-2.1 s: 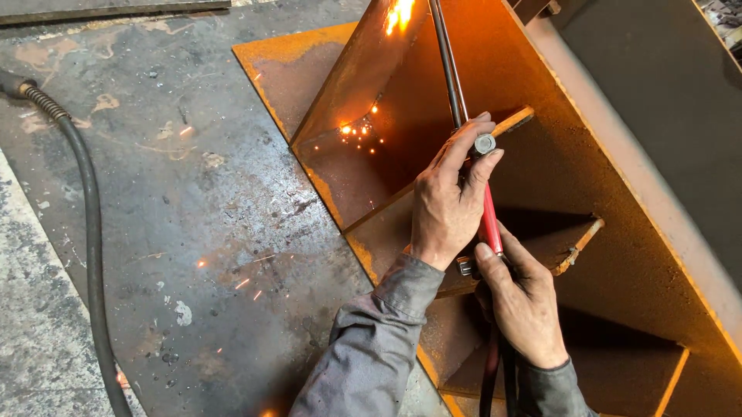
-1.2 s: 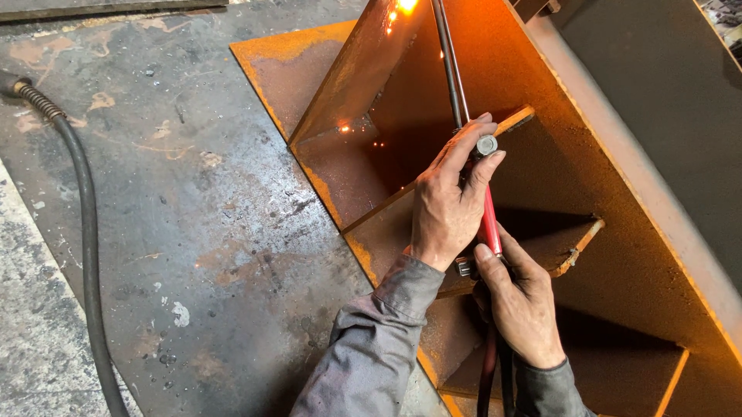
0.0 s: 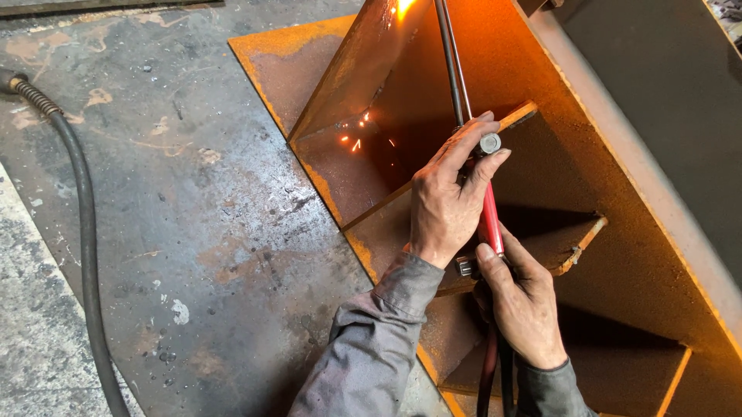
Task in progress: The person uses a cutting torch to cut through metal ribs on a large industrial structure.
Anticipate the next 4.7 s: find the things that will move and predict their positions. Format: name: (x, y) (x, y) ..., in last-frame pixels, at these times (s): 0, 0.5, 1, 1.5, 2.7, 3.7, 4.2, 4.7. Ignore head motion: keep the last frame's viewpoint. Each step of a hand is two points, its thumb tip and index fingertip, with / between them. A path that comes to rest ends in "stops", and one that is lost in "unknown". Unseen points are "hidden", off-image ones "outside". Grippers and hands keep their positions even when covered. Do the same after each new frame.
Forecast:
red-handled cutting torch: (481, 159) (482, 159) (482, 160) (481, 161) (483, 161) (488, 169) (671, 292) outside
left hand: (503, 154)/(491, 125) (504, 156)/(491, 125) (505, 157)/(492, 126) (506, 157)/(493, 129) (506, 157)/(492, 128) (512, 165)/(500, 139) outside/(732, 294) outside
right hand: (483, 254)/(485, 221) (482, 253)/(483, 221) (483, 254)/(483, 223) (484, 256)/(487, 222) (482, 256)/(483, 224) (488, 262)/(491, 228) outside/(664, 397) outside

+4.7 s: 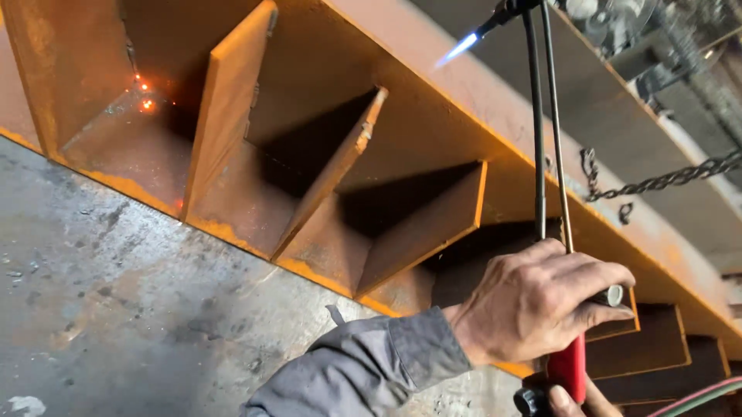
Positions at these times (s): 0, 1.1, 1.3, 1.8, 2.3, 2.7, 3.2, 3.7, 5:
red-handled cutting torch: (562, 261) (550, 312) (535, 318) (446, 323) (433, 315) (430, 315) (437, 316) stops
left hand: (623, 325)/(613, 290) (614, 347)/(621, 319) (585, 359)/(587, 331) (454, 375)/(438, 333) (421, 348)/(414, 317) (420, 348)/(414, 316) (423, 348)/(417, 318) stops
right hand: (553, 399)/(547, 367) outside/(509, 356) outside/(499, 374) outside/(484, 368) outside/(485, 362) (468, 416)/(479, 356) outside/(487, 364) stops

